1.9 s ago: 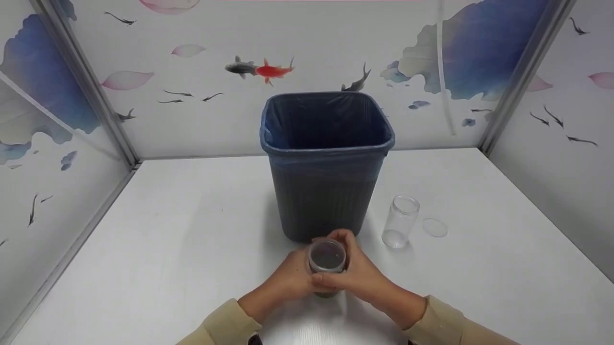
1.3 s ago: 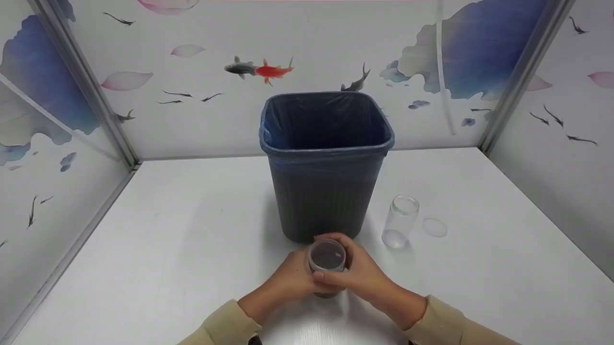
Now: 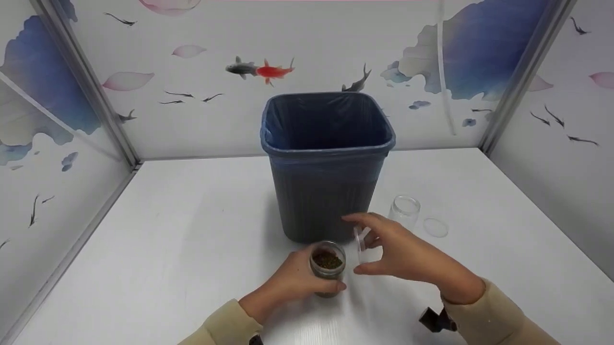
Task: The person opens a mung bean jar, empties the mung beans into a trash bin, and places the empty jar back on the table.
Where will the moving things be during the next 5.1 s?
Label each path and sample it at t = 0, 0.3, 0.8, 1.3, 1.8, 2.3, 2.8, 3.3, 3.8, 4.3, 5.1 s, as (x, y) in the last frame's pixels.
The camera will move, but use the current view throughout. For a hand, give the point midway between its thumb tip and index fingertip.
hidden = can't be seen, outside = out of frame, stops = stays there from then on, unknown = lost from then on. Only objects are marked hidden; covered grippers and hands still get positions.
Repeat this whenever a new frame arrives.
clear plastic jar: (327, 270) (327, 270) (327, 269) (328, 270) (328, 269) (327, 270) (326, 270) (325, 269) (292, 232) (241, 194) (220, 125)
clear round jar lid: (359, 245) (365, 266) (374, 271) (380, 273) stops
left hand: (344, 266) (343, 266) (342, 266) (344, 265) (345, 267) (343, 266) (342, 266) (341, 264) (308, 225) (258, 184) (237, 110)
right hand: (353, 246) (369, 269) (378, 277) (383, 279) (378, 257) (400, 178) (361, 151) stops

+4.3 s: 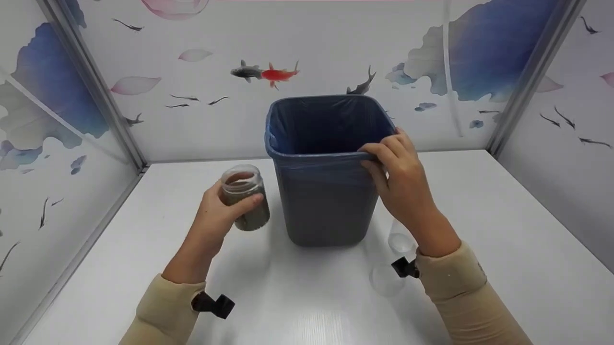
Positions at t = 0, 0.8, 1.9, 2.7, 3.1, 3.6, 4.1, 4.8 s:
clear plastic jar: (246, 197) (225, 128) (256, 97) (262, 100) stops
left hand: (262, 187) (242, 114) (276, 101) (283, 103) stops

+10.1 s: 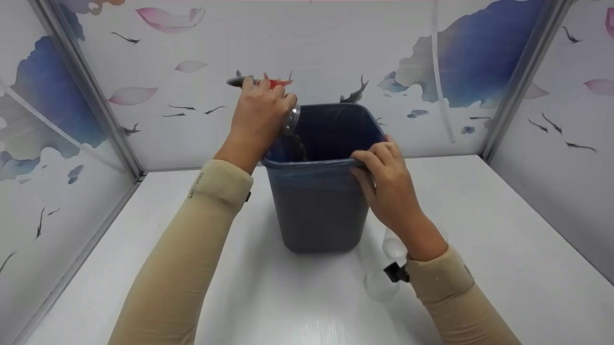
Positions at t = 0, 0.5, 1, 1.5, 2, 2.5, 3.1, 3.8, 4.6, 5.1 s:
clear plastic jar: (272, 108) (272, 108) (274, 108) (275, 108) (277, 108) (281, 109) (286, 113) (289, 115) (291, 115) (282, 110)
left hand: (285, 104) (286, 104) (285, 104) (287, 104) (289, 104) (295, 107) (300, 110) (311, 111) (308, 115) (296, 105)

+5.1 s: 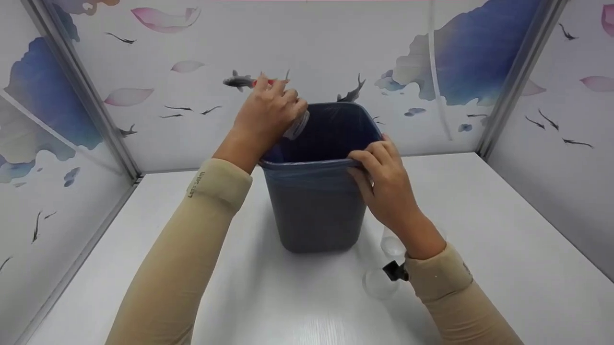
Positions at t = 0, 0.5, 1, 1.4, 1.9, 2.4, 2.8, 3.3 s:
clear plastic jar: (279, 110) (250, 98) (225, 146) (227, 188) (245, 220) (275, 246) (306, 264) (315, 278)
left hand: (293, 105) (270, 101) (242, 133) (242, 174) (260, 209) (295, 241) (323, 258) (331, 276)

